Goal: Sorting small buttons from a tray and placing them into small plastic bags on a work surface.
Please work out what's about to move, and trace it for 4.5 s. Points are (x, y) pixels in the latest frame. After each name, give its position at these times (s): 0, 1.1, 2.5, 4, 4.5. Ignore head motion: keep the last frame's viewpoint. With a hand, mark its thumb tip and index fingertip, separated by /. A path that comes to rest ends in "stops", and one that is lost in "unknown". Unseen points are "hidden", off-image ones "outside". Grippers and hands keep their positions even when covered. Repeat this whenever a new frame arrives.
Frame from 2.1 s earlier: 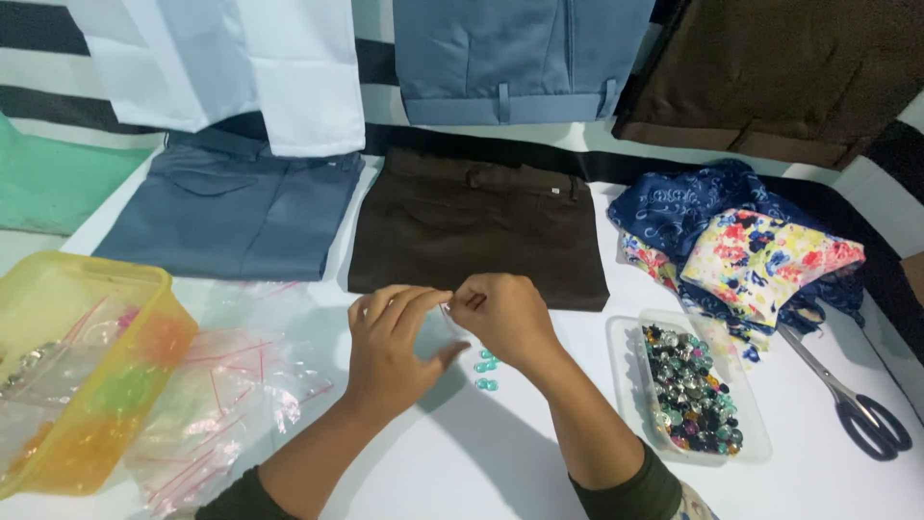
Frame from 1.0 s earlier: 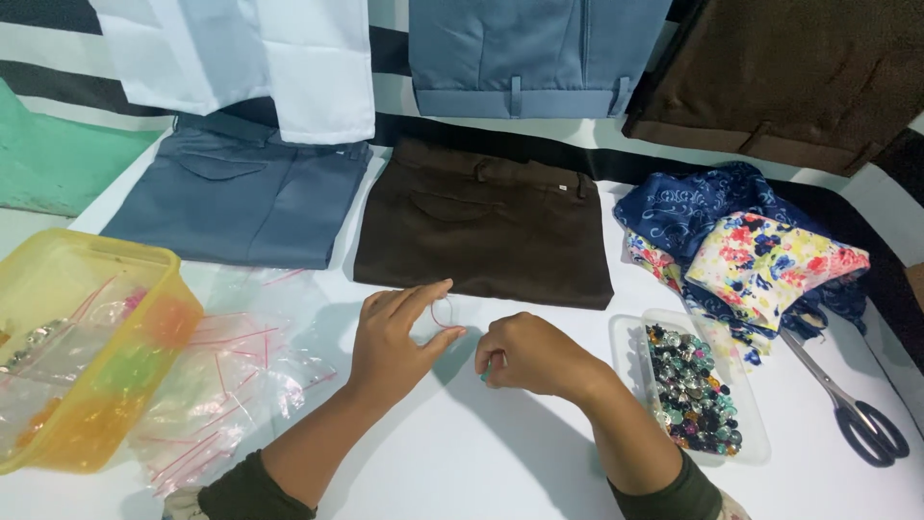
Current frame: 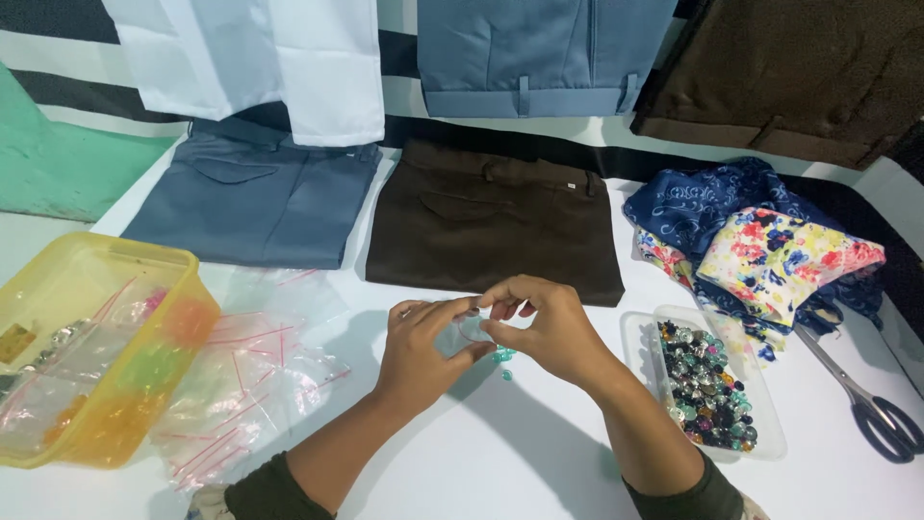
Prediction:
left hand: (489, 346)/(477, 302) (480, 341)/(470, 295) (488, 346)/(473, 288) (492, 349)/(465, 281) (492, 351)/(468, 280)
right hand: (486, 330)/(483, 310) (518, 364)/(516, 357) (503, 319)/(505, 307) (513, 332)/(516, 325) (516, 323)/(514, 315)

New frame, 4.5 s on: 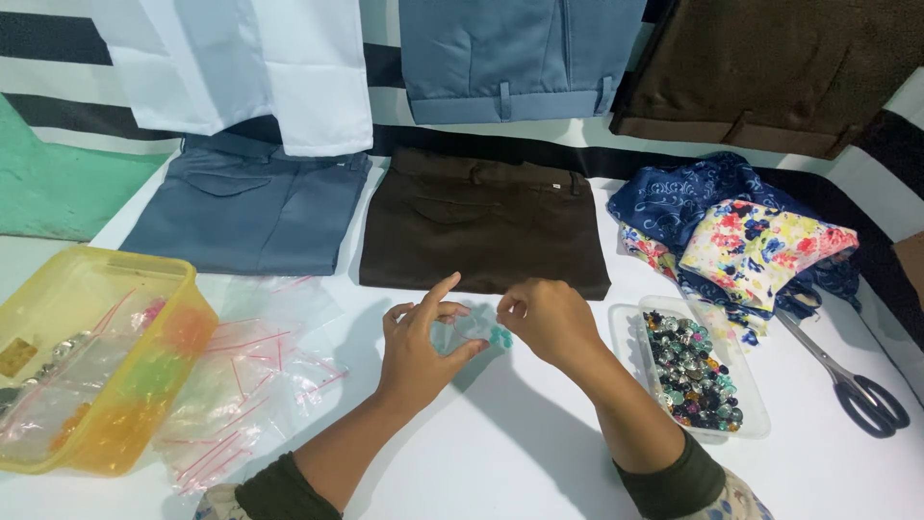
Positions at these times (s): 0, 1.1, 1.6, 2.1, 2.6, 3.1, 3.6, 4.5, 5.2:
right hand: (508, 319)/(506, 311) (496, 318)/(500, 305) (479, 332)/(475, 313) (512, 334)/(509, 323) (507, 310)/(510, 301) (487, 310)/(485, 295) (494, 332)/(496, 324) (477, 313)/(471, 300) (509, 328)/(499, 321)

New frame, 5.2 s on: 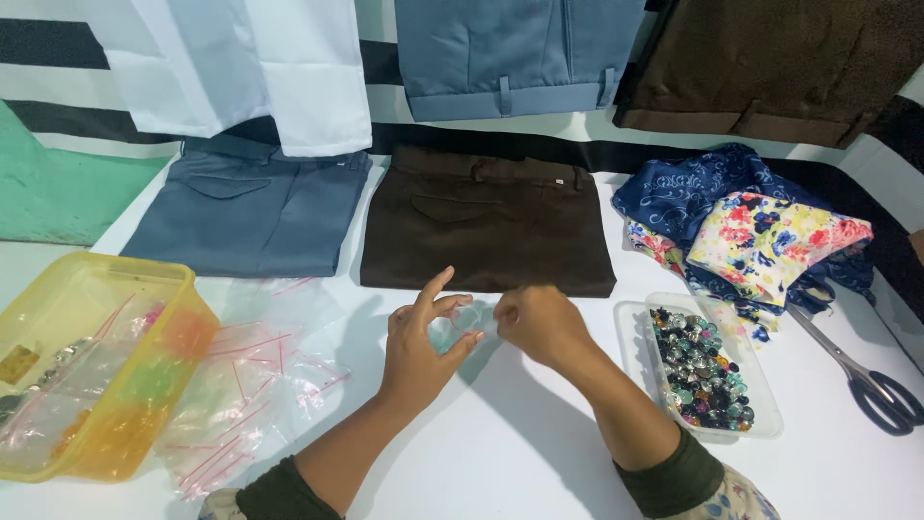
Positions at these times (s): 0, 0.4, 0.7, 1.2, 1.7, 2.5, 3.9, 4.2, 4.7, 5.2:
small clear zip bag: (453, 328) (450, 330) (451, 330) (464, 334) (432, 317) (81, 356) hidden hidden hidden hidden
left hand: (479, 336)/(453, 271) (477, 336)/(450, 269) (468, 320)/(454, 268) (457, 308)/(473, 290) (424, 306)/(428, 304) outside (52, 388)/(67, 372) (270, 343)/(272, 325) (652, 383)/(657, 364) (679, 365)/(683, 347)
right hand: (511, 327)/(501, 320) (482, 318)/(466, 301) (497, 321)/(473, 308) (470, 311)/(467, 309) (440, 292)/(445, 248) (77, 334)/(71, 305) (105, 372)/(122, 374) (328, 385)/(327, 377) (691, 302)/(682, 292) (705, 352)/(695, 339)

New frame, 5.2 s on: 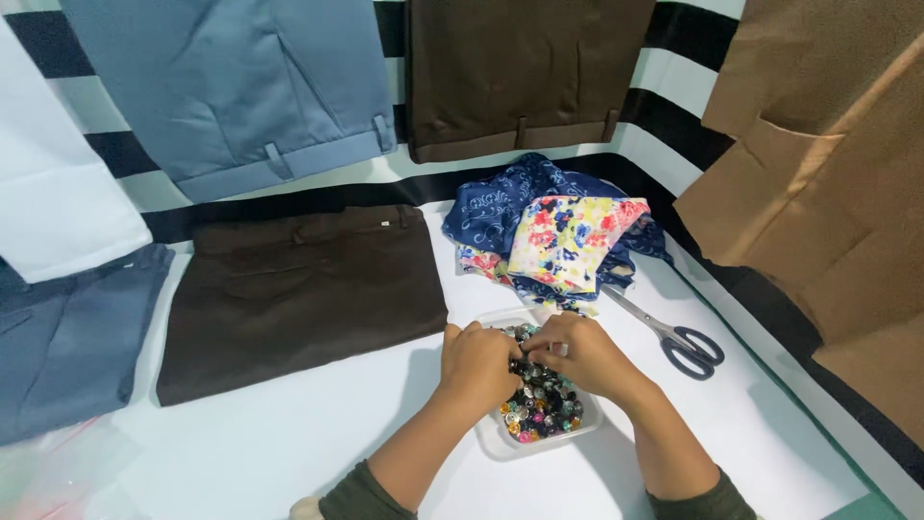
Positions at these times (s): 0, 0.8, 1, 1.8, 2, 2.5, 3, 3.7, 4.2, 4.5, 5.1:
dark round button: hidden hidden hidden hidden hidden hidden hidden hidden (498, 334) (494, 339) (336, 393)
left hand: (515, 379)/(516, 359) (511, 345)/(516, 334) (514, 357)/(516, 345) (509, 356)/(515, 354) (508, 352)/(516, 346) (503, 353)/(520, 344) (507, 361)/(519, 338) (507, 357)/(522, 336) (505, 339)/(521, 307) (491, 350)/(489, 304) (331, 406)/(319, 365)
right hand: (532, 359)/(522, 350) (534, 341)/(527, 337) (538, 344)/(532, 342) (531, 364)/(529, 353) (535, 360)/(530, 353) (536, 350)/(528, 343) (532, 353)/(530, 346) (528, 367)/(527, 360) (525, 341)/(525, 337) (513, 339)/(514, 337) (359, 393)/(359, 393)

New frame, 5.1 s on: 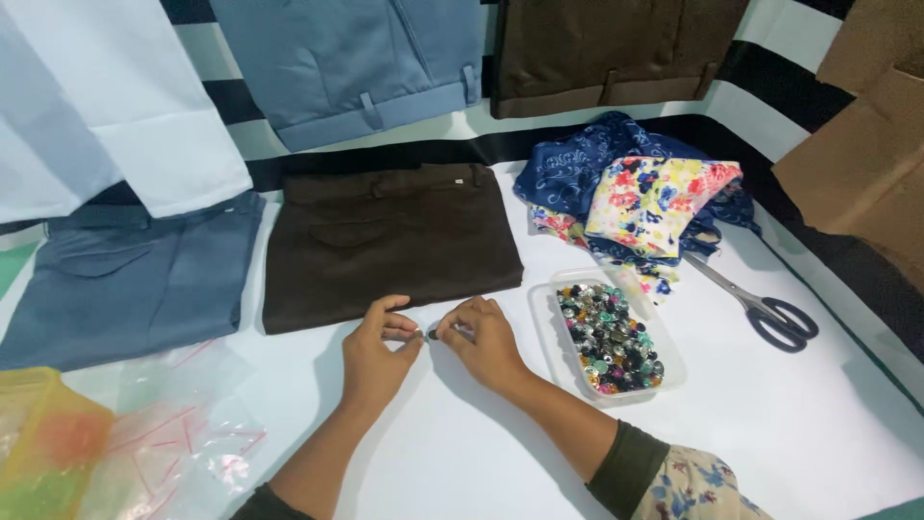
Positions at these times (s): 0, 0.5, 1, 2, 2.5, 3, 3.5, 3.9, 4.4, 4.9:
dark round button: hidden hidden hidden hidden hidden (589, 297) (589, 296) (589, 294) (531, 292) (418, 335)
left hand: (417, 343)/(408, 304) (443, 327)/(449, 297) (584, 306)/(593, 302) (584, 300)/(582, 304) (586, 303)/(587, 299) (593, 304)/(592, 298) (594, 299)/(598, 293) (598, 295)/(605, 261) (530, 302)/(538, 292) (408, 343)/(415, 332)
right hand: (443, 334)/(443, 334) (476, 310)/(472, 301) (609, 288)/(604, 282) (609, 289)/(607, 285) (612, 291)/(609, 288) (614, 288)/(611, 284) (616, 288)/(612, 283) (616, 284)/(614, 277) (576, 281)/(570, 282) (452, 332)/(446, 330)

